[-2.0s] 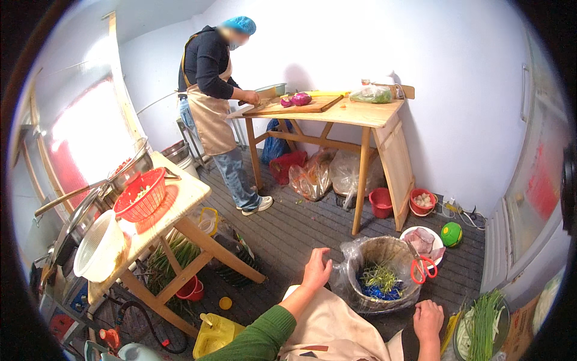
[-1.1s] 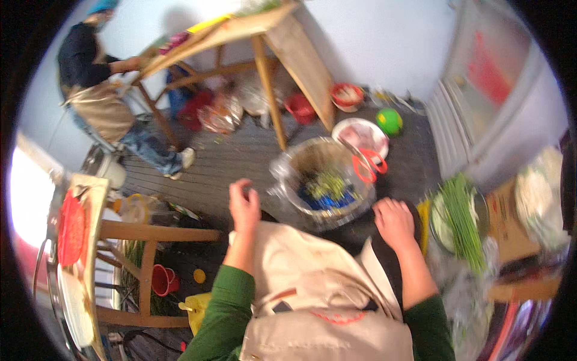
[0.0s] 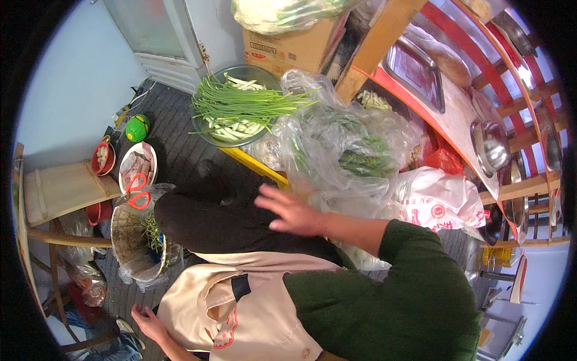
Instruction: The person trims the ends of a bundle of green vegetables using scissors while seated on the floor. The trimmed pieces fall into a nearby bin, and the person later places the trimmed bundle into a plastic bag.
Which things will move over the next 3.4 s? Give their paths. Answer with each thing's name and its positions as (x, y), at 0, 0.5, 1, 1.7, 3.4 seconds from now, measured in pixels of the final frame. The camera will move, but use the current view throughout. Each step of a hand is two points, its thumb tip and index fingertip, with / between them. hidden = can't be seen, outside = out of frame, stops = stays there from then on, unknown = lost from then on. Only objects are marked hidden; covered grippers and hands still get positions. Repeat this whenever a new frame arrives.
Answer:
clear plastic bag of green vegetables: (347, 153) (339, 151) (347, 153) (324, 152) hidden
left hand: (145, 309)/(136, 305) (147, 307)/(139, 303) (149, 308)/(140, 303) (152, 318)/(142, 312) (187, 318)/(180, 317)
right hand: (274, 228)/(259, 204) (374, 156)/(373, 151) (397, 114)/(395, 112) (328, 91)/(318, 79) (213, 197)/(213, 187)

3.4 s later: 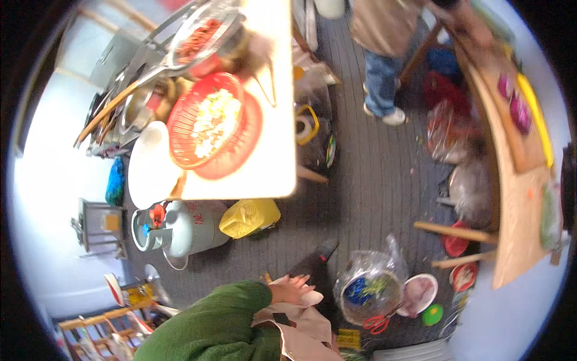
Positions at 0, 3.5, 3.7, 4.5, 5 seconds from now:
left hand: (303, 304)/(314, 287) (160, 312)/(163, 312) (161, 303)/(164, 303) (90, 205)/(90, 204) (84, 197)/(83, 196)

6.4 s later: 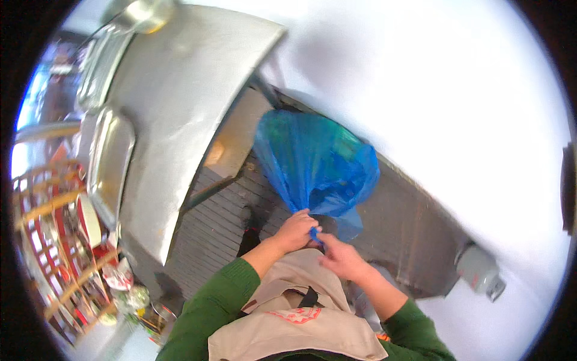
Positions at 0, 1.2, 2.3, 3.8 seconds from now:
blue plastic bag of greens: (316, 165) (228, 265) (141, 325) (103, 351)
left hand: (309, 228)/(312, 225) (210, 294)/(217, 295) (149, 344)/(152, 345) outside
right hand: (319, 258)/(317, 247) (321, 257)/(324, 251) (116, 290)/(118, 284) (70, 333)/(72, 335)

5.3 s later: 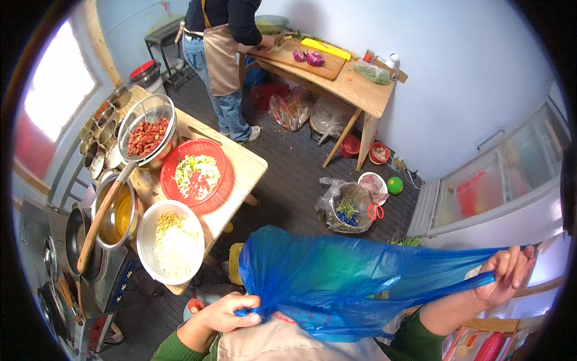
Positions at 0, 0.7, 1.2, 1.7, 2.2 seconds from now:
blue plastic bag of greens: (329, 280) (293, 144) (312, 125) (330, 124) (328, 155)
left hand: (263, 321)/(247, 317) (298, 211)/(287, 215) (296, 175)/(293, 179) (306, 146)/(300, 151) (311, 158)/(311, 160)
right hand: (533, 260)/(529, 249) (416, 68)/(402, 66) (357, 92)/(352, 93) (382, 110)/(378, 112) (376, 154)/(376, 154)

